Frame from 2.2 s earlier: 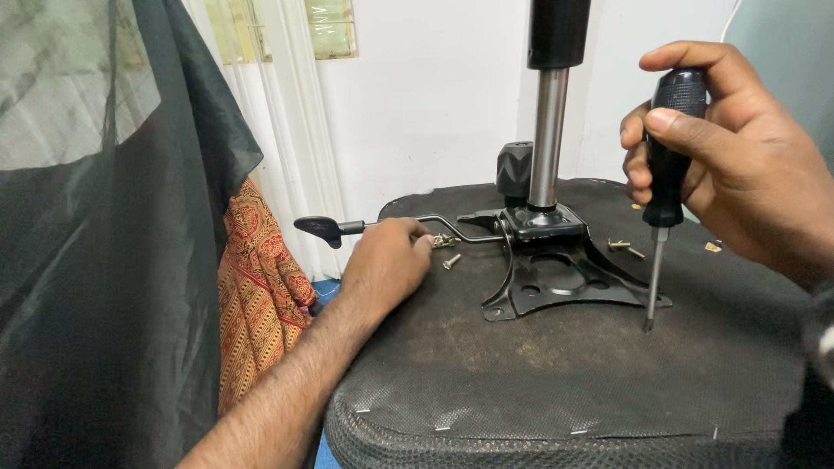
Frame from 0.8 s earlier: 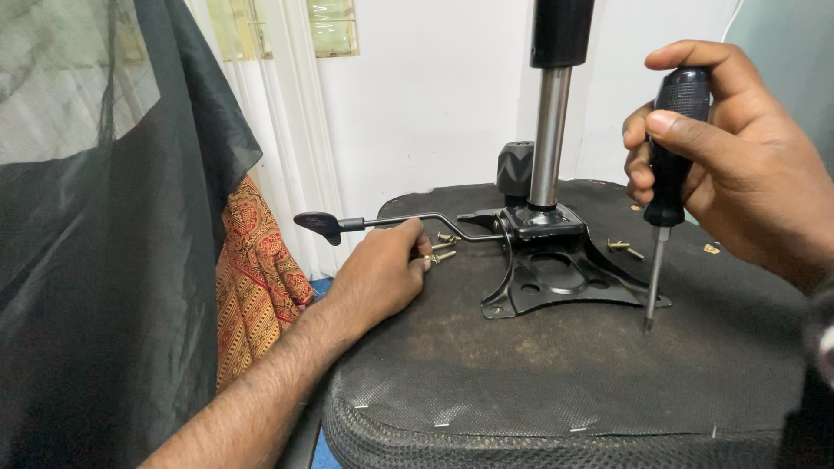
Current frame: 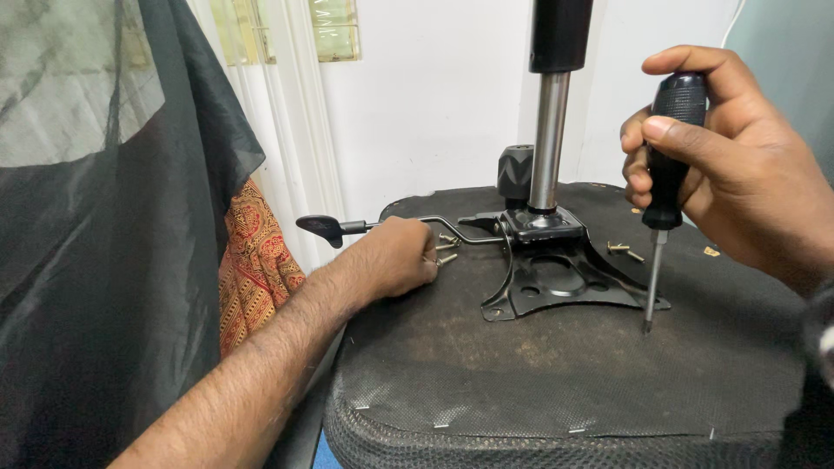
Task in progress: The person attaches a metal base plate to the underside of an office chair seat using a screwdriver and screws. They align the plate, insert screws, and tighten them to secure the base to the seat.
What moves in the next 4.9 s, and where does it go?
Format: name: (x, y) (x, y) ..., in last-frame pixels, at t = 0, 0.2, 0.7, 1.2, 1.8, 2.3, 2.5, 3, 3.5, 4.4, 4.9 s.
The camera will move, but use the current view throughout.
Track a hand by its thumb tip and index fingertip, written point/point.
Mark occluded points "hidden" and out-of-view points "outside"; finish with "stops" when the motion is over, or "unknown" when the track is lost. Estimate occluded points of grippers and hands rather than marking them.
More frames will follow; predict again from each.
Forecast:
black-handled screwdriver: (665, 199) (666, 199) (663, 200) (668, 199) (669, 242) (625, 219) (629, 219) (632, 218) (641, 198) (689, 240) (671, 260)
brass screw: hidden hidden hidden hidden (539, 201) (558, 239) (561, 241) (562, 240) (563, 224) (567, 202) (541, 224)
brass washer: hidden hidden hidden (428, 270) (428, 270) (428, 273) (428, 273) (434, 266) (552, 222) (567, 201) (540, 224)
left hand: (423, 261)/(419, 267) (430, 263)/(420, 262) (429, 272)/(403, 279) (460, 213)/(457, 230) (503, 183)/(499, 196) (432, 270)/(417, 268) (427, 270)/(406, 276) (435, 257)/(426, 268) (543, 215)/(543, 217) (559, 214)/(556, 202) (549, 239)/(531, 210)
right hand: (655, 125)/(648, 70) (654, 124)/(646, 68) (653, 129)/(644, 71) (661, 101)/(662, 78) (559, 199)/(556, 204) (577, 261)/(584, 249) (576, 260)/(578, 249) (581, 256)/(579, 245) (577, 231)/(586, 225) (569, 195)/(587, 204) (543, 224)/(559, 230)

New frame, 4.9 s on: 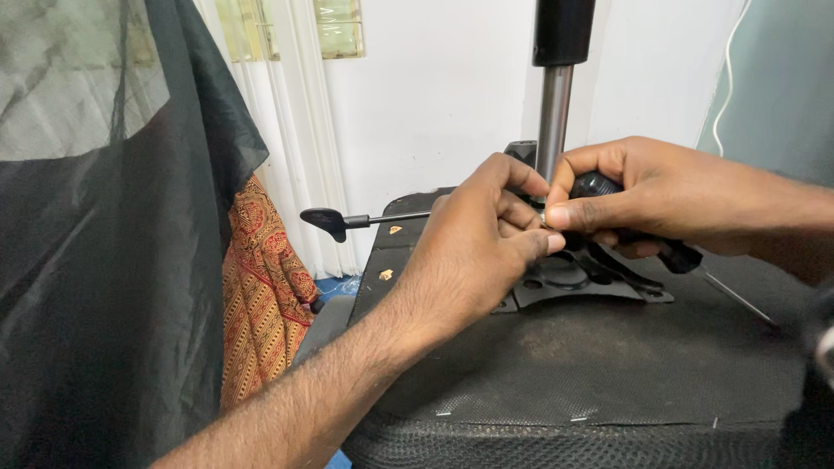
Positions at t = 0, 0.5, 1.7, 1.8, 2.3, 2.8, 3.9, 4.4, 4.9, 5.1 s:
black-handled screwdriver: (672, 253) (611, 140) (559, 163) (556, 163) (552, 163) (551, 162) (536, 167) (518, 166) (525, 161) (524, 160)
brass screw: (543, 218) (503, 281) (497, 290) (497, 292) (507, 295) stops
brass washer: (543, 216) (503, 279) (497, 287) (496, 288) (506, 300) stops
left hand: (551, 232)/(534, 204) (503, 287)/(496, 274) (496, 290)/(492, 281) (494, 289)/(488, 281) (503, 295)/(501, 288) (501, 292)/(488, 290) (503, 294)/(498, 290) (500, 290)/(497, 287) (539, 175)/(513, 177) (527, 177)/(517, 183)
right hand: (546, 217)/(562, 224) (632, 57)/(596, 37) (577, 103)/(566, 47) (577, 106)/(565, 51) (572, 99)/(566, 56) (572, 101)/(559, 46) (531, 114)/(543, 38) (550, 95)/(526, 46) (535, 95)/(536, 52) (551, 86)/(530, 45)

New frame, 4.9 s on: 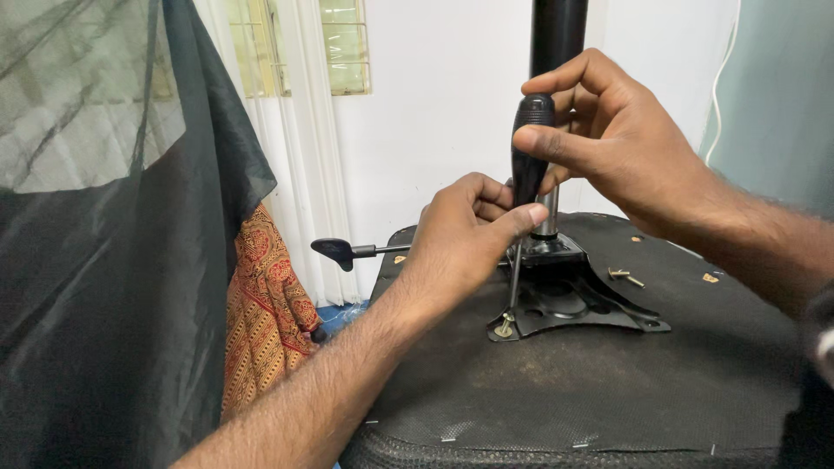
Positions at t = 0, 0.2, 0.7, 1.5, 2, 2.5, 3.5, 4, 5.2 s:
left hand: (536, 209)/(512, 209) (526, 211)/(516, 215) (538, 206)/(511, 189) (511, 200)/(528, 191) (525, 221)/(518, 212) (534, 215)/(521, 195) (532, 206)/(507, 191) (537, 193)/(502, 166) (508, 170)/(488, 138)
right hand: (531, 137)/(532, 99) (545, 130)/(526, 94) (526, 144)/(523, 100) (535, 153)/(525, 96) (547, 137)/(521, 93) (530, 148)/(545, 96) (530, 142)/(538, 100) (539, 131)/(525, 95) (551, 123)/(514, 91)

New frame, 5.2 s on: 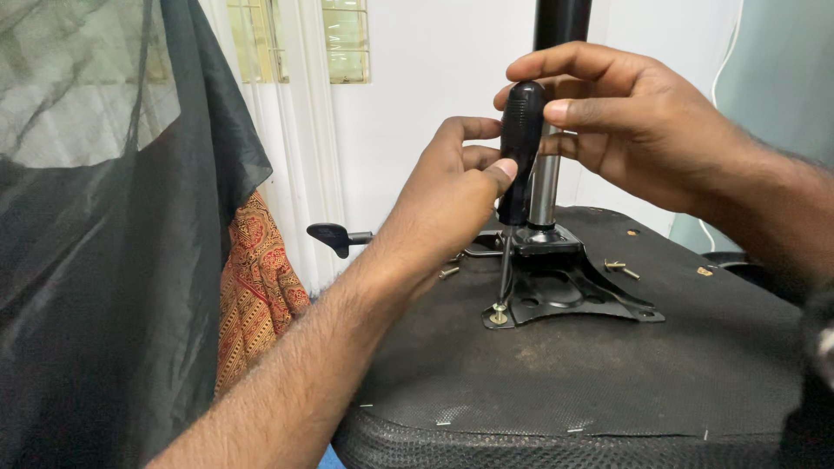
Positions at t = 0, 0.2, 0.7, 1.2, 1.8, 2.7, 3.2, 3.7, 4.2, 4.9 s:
black-handled screwdriver: (516, 190) (516, 195) (515, 194) (515, 195) (519, 204) (513, 198) (516, 200) (516, 207) stops
left hand: (508, 161)/(487, 128) (533, 161)/(487, 124) (512, 158)/(493, 134) (511, 159)/(486, 132) (533, 169)/(492, 138) (503, 160)/(485, 132) (518, 163)/(486, 128) (536, 168)/(496, 146) (542, 163)/(493, 148) (539, 172)/(485, 139)
right hand: (553, 113)/(516, 79) (536, 124)/(523, 86) (547, 111)/(516, 82) (553, 102)/(516, 69) (537, 108)/(521, 76) (542, 110)/(508, 83) (536, 108)/(511, 76) (529, 125)/(520, 92) (540, 118)/(519, 86) (531, 125)/(523, 89)

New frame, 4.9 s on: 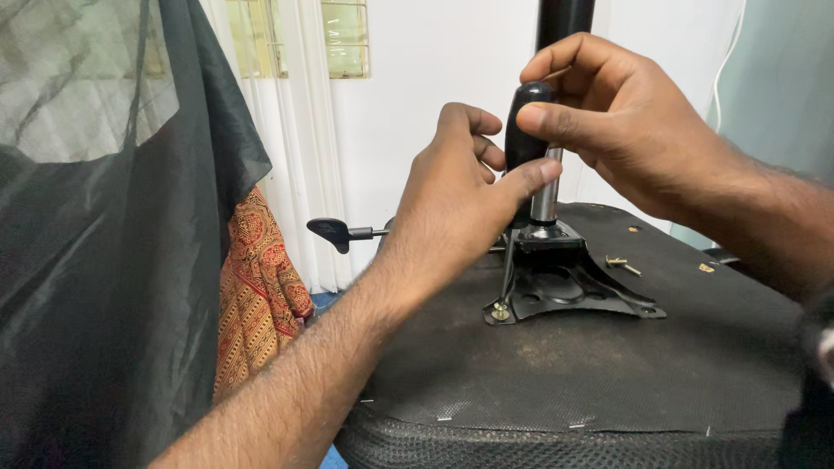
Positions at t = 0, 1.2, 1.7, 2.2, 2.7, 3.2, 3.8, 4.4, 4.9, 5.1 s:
left hand: (541, 168)/(487, 135) (543, 167)/(486, 123) (521, 153)/(497, 126) (515, 153)/(503, 137) (543, 162)/(506, 131) (541, 156)/(493, 137) (538, 159)/(500, 142) (535, 152)/(508, 141) (514, 153)/(491, 132) (540, 150)/(489, 118)
right hand: (534, 120)/(526, 84) (531, 120)/(515, 90) (550, 111)/(516, 84) (566, 96)/(520, 69) (544, 101)/(530, 81) (537, 117)/(524, 96) (538, 116)/(518, 106) (550, 110)/(514, 98) (554, 112)/(512, 88) (534, 116)/(518, 93)

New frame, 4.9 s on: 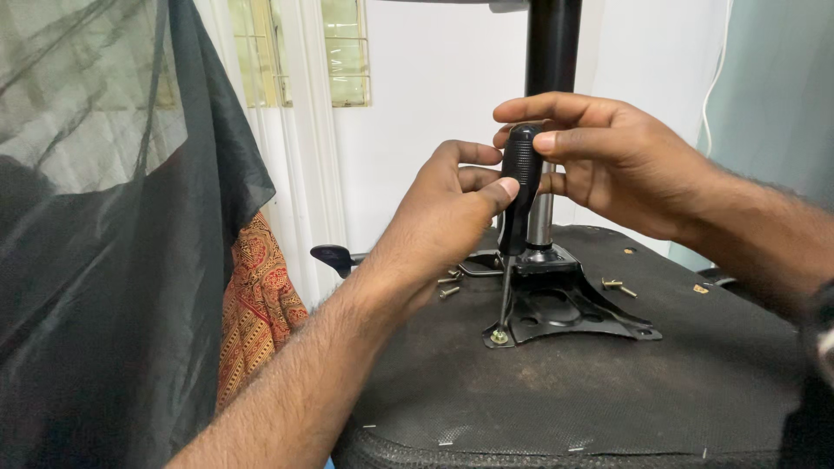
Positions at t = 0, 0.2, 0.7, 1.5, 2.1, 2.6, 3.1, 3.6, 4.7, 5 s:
left hand: (508, 182)/(487, 161) (532, 179)/(485, 148) (513, 173)/(493, 150) (534, 183)/(483, 146) (524, 182)/(484, 147) (506, 184)/(484, 148) (515, 186)/(481, 152) (526, 187)/(487, 147) (538, 197)/(484, 149) (512, 182)/(485, 149)
right hand: (544, 145)/(506, 122) (526, 147)/(511, 125) (538, 144)/(502, 118) (528, 156)/(510, 129) (530, 155)/(505, 129) (538, 156)/(502, 124) (537, 146)/(508, 117) (533, 145)/(515, 122) (533, 161)/(531, 133) (538, 161)/(505, 127)

